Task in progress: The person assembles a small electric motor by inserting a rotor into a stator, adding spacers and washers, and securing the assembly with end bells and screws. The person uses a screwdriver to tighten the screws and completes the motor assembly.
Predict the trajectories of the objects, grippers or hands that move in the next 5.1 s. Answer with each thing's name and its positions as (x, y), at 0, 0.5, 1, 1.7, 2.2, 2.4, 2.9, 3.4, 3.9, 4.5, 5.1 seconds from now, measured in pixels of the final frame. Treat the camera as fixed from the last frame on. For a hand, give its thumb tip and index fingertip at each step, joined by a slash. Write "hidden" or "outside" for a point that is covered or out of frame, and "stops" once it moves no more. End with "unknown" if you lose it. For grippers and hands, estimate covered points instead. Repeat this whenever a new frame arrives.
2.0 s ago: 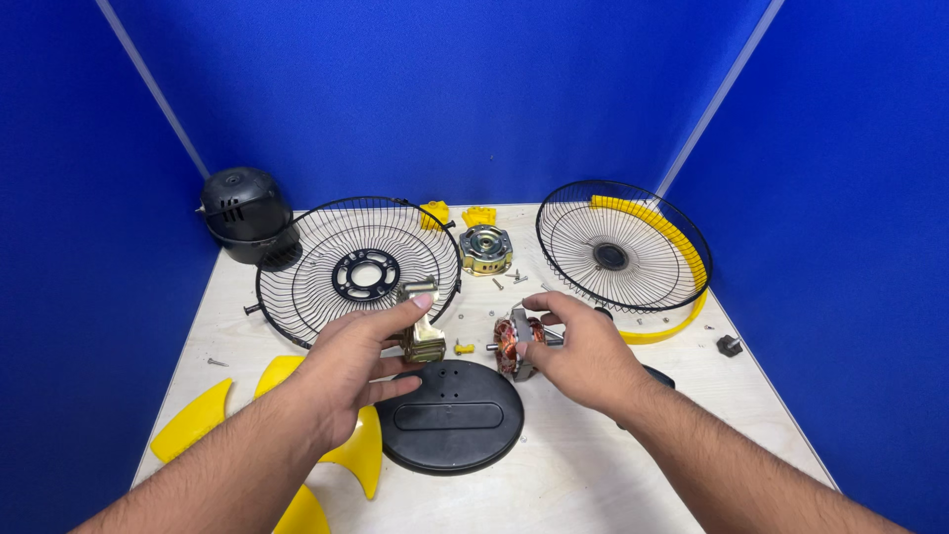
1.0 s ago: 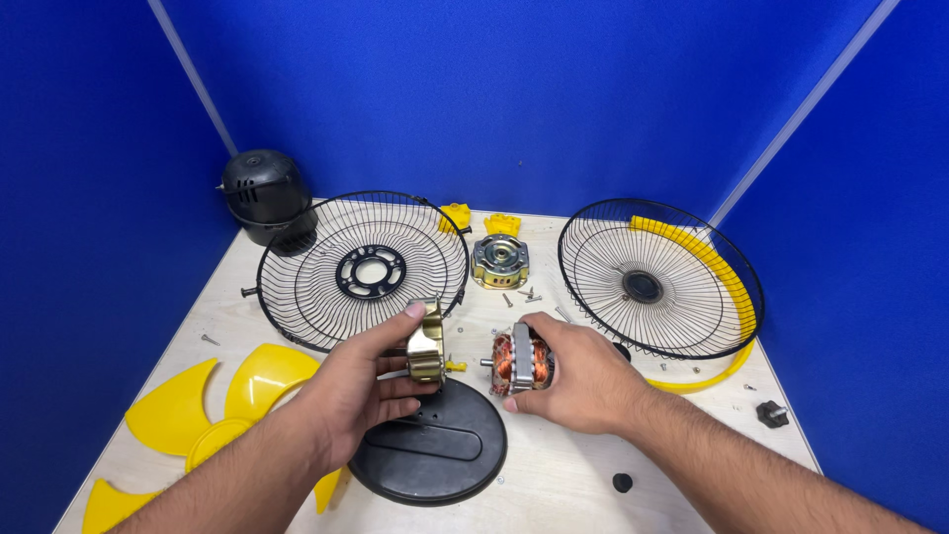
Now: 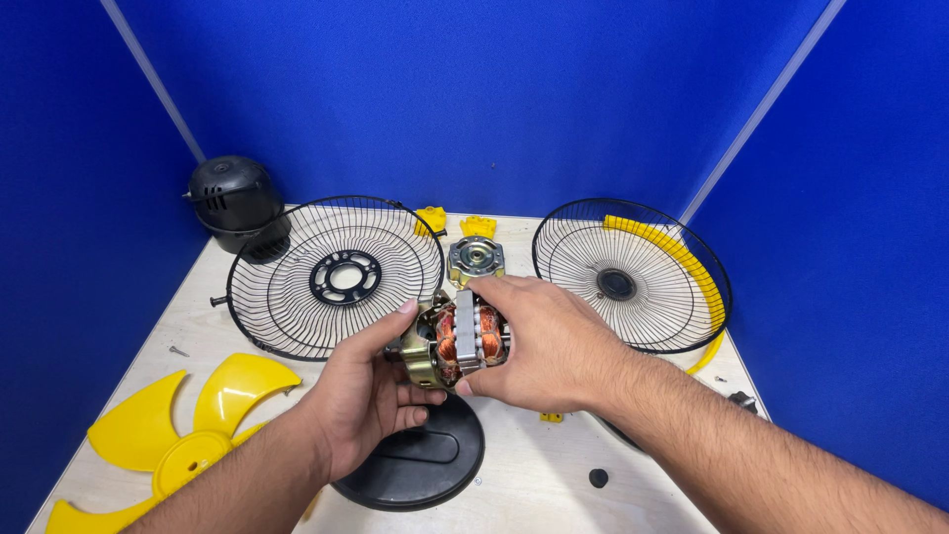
brass end bell with metal bracket: (421, 347) (423, 350) (425, 353) (432, 360) (427, 357) (427, 358) (434, 358) (454, 367) (451, 368) (451, 292) (487, 283)
copper-wound stator with rotor shaft: (467, 332) (464, 334) (459, 333) (462, 339) (457, 334) (459, 335) (470, 341) (459, 325) (456, 326) (464, 325) (501, 329)
left hand: (411, 303)/(442, 346) (416, 307)/(450, 349) (416, 298)/(468, 348) (426, 299)/(471, 353) (421, 297)/(466, 348) (425, 297)/(467, 350) (452, 305)/(475, 340) (417, 304)/(467, 329) (436, 311)/(471, 323) (475, 359)/(443, 252) (489, 358)/(494, 245)
right hand: (467, 393)/(470, 288) (465, 396)/(475, 287) (474, 398)/(477, 287) (490, 387)/(454, 290) (481, 382)/(458, 283) (479, 381)/(459, 286) (484, 385)/(461, 291) (479, 297)/(468, 288) (477, 295)/(483, 288) (497, 372)/(508, 364) (514, 358)/(511, 349)

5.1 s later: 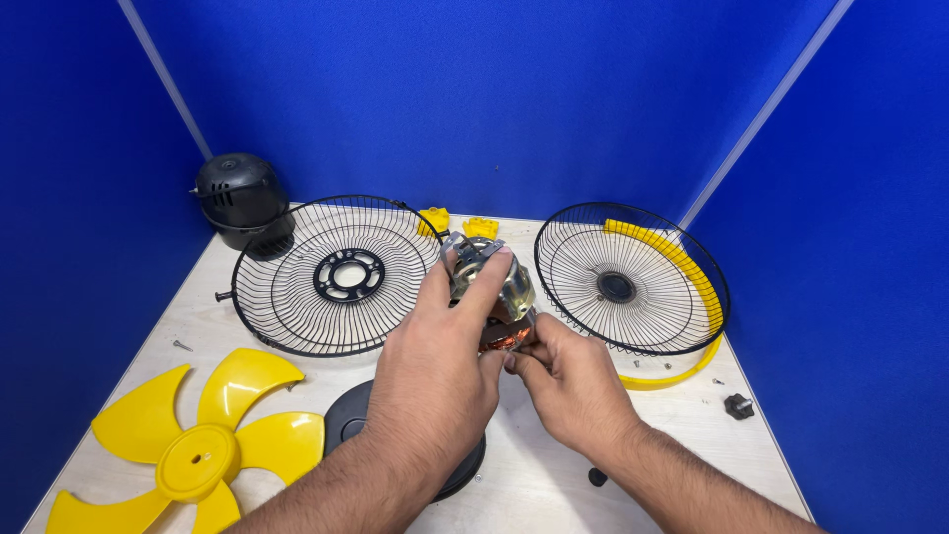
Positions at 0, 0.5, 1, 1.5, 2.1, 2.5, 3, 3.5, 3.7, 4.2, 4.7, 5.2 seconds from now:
brass end bell with metal bracket: (494, 283) (414, 310) (412, 313) (416, 313) (458, 285) (467, 295) (413, 290) (397, 340) (412, 364) (435, 374) (507, 377) (508, 387)
copper-wound stator with rotor shaft: (506, 329) (450, 309) (453, 309) (456, 311) (472, 318) (475, 337) (438, 308) (429, 330) (427, 329) (447, 340) (511, 345) (507, 356)
left hand: (495, 357)/(502, 246) (454, 299)/(452, 302) (461, 302)/(458, 299) (469, 310)/(457, 306) (496, 352)/(442, 252) (475, 369)/(462, 258) (466, 330)/(413, 270) (422, 313)/(433, 332) (406, 310)/(441, 337) (418, 312)/(460, 340) (496, 329)/(494, 353) (489, 346)/(493, 375)
right hand: (516, 359)/(514, 350) (494, 298)/(495, 287) (488, 293)/(509, 304) (495, 303)/(520, 320) (496, 353)/(511, 356) (496, 361)/(496, 367) (481, 337)/(483, 334) (459, 323)/(465, 306) (473, 317)/(477, 287) (480, 323)/(469, 347) (536, 330)/(529, 351) (531, 342)/(528, 363)

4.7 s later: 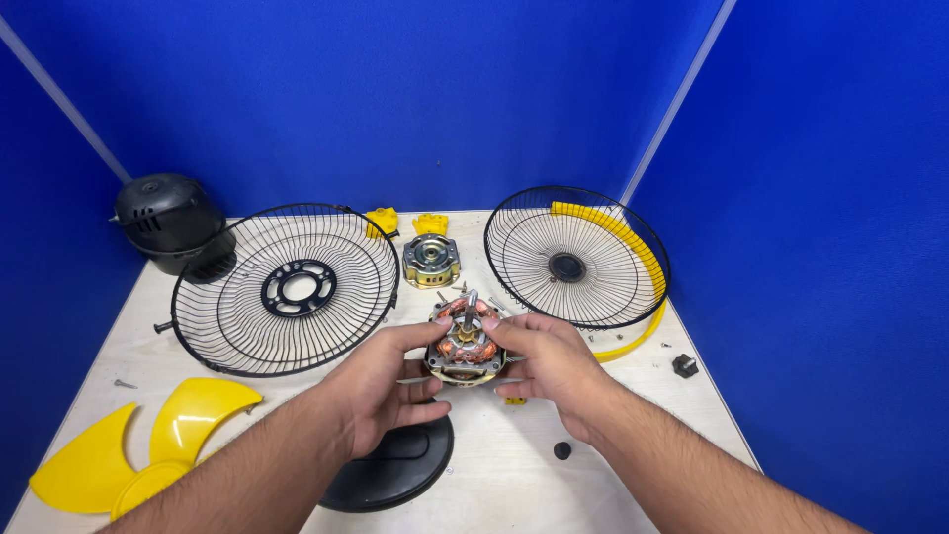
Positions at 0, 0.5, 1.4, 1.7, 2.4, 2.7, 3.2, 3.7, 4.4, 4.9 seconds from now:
brass end bell with metal bracket: (464, 371) (468, 380) (468, 380) (472, 376) (387, 344) (366, 351) (300, 363) (277, 338) (278, 323) (289, 325)
copper-wound stator with rotor shaft: (466, 338) (464, 349) (464, 351) (471, 346) (432, 323) (405, 322) (317, 318) (295, 301) (295, 291) (306, 296)
left hand: (447, 325)/(450, 347) (444, 341)/(452, 369) (443, 342)/(448, 370) (450, 330)/(452, 365) (455, 367)/(417, 304) (436, 370)/(385, 288) (282, 299)/(339, 307) (255, 276)/(296, 290) (275, 275)/(296, 296) (286, 277)/(310, 300)
right hand: (487, 321)/(485, 341) (485, 333)/(486, 352) (484, 346)/(490, 344) (493, 330)/(485, 340) (476, 311)/(449, 335) (452, 312)/(413, 334) (386, 273)/(378, 351) (438, 305)/(426, 291) (419, 284)/(434, 242) (426, 271)/(442, 228)

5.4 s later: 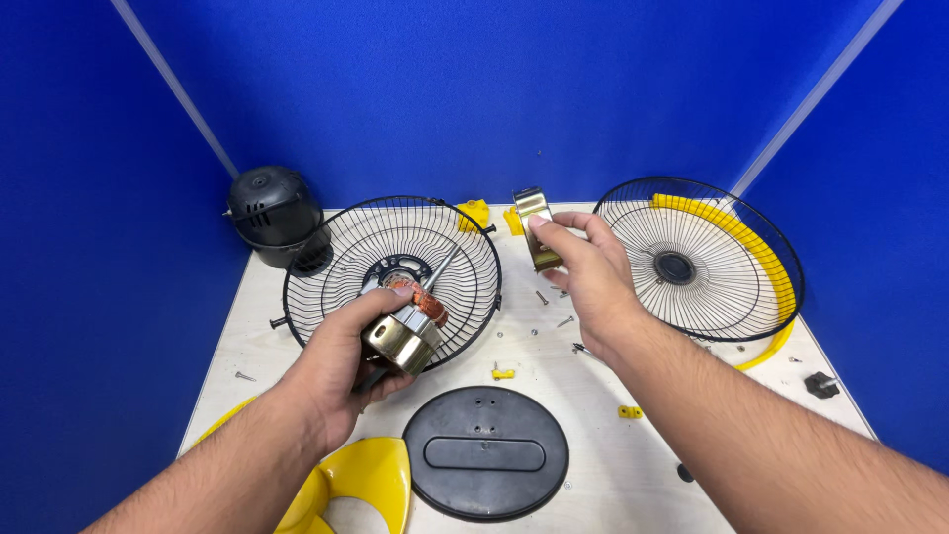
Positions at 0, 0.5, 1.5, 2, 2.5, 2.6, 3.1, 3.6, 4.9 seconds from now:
brass end bell with metal bracket: (399, 343) (395, 376) (379, 403) (373, 410) (380, 410) (384, 408) (402, 407) (404, 408) (410, 383)
copper-wound stator with rotor shaft: (417, 310) (412, 335) (410, 375) (403, 380) (408, 381) (410, 379) (427, 379) (429, 379) (432, 367)
round vented brass end bell: (537, 228) (514, 260) (477, 319) (442, 347) (440, 355) (441, 353) (456, 353) (457, 349) (456, 342)
left hand: (401, 292)/(417, 312) (396, 318)/(410, 337) (422, 375)/(387, 351) (418, 379)/(380, 356) (419, 379)/(386, 356) (420, 375)/(389, 356) (439, 367)/(408, 361) (427, 367)/(420, 363) (470, 377)/(436, 321)
right hand: (539, 223)/(547, 223) (556, 235)/(515, 254) (488, 299)/(469, 327) (437, 333)/(448, 357) (427, 345)/(436, 369) (436, 333)/(440, 368) (462, 323)/(447, 366) (463, 319)/(449, 363) (471, 337)/(463, 324)

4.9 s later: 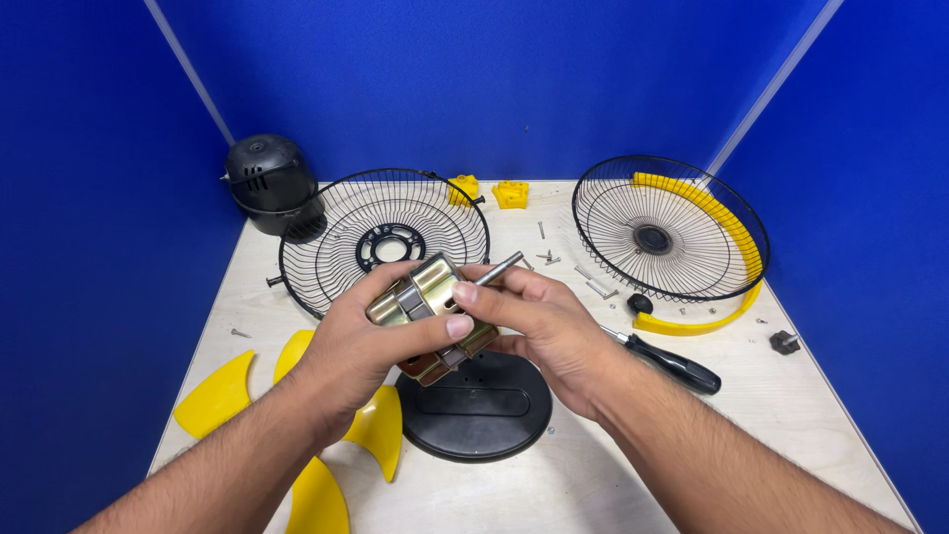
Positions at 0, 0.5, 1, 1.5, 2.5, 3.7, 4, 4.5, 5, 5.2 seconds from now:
brass end bell with metal bracket: (406, 329) (416, 316) (435, 322) (465, 335) (472, 292) (469, 324) (492, 334) (526, 371) (604, 404) (616, 405)
copper-wound stator with rotor shaft: (427, 316) (431, 294) (448, 297) (472, 307) (470, 342) (483, 309) (486, 299) (519, 336) (584, 358) (595, 360)
round vented brass end bell: (449, 298) (441, 270) (455, 271) (468, 278) hidden (463, 270) (478, 278) (513, 306) (594, 334) (606, 337)
left hand: (464, 319)/(430, 277) (405, 256)/(422, 276) (421, 254)/(454, 282) (441, 276)/(460, 279) (448, 251)/(468, 301) (469, 333)/(448, 295) (485, 384)/(453, 269) (509, 417)/(498, 292) (600, 437)/(581, 323) (611, 443)/(590, 327)
right hand: (465, 285)/(456, 281) (428, 350)/(466, 250) (430, 365)/(456, 259) (454, 344)/(474, 256) (514, 260)/(474, 291) (494, 313)/(464, 285) (518, 374)/(474, 281) (594, 376)/(501, 273) (559, 272)/(563, 289) (566, 280)/(572, 296)

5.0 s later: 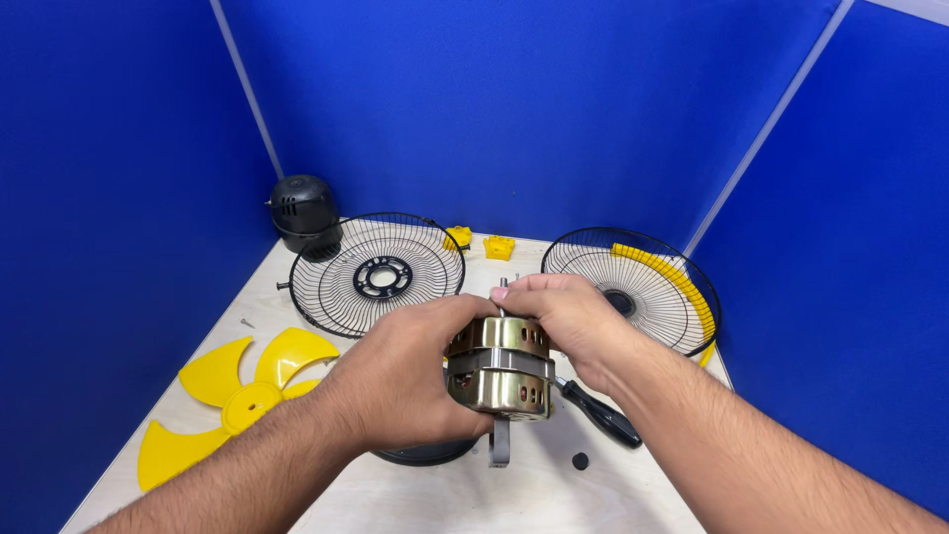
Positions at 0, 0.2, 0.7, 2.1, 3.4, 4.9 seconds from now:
brass end bell with metal bracket: (500, 392) (512, 397) (537, 394) (484, 414) (484, 398) (470, 380)
copper-wound stator with rotor shaft: (500, 362) (510, 367) (532, 365) (493, 387) (497, 370) (482, 358)
round vented brass end bell: (500, 335) (512, 341) (534, 341) (497, 360) (502, 345) (485, 332)
left hand: (490, 416)/(493, 327) (501, 425)/(503, 334) (528, 426)/(522, 339) (470, 440)/(491, 343) (472, 418)/(497, 329) (455, 403)/(484, 314)
right hand: (496, 295)/(499, 310) (503, 303)/(508, 319) (521, 303)/(513, 316) (499, 297)/(501, 301) (505, 287)/(512, 306) (496, 284)/(502, 302)

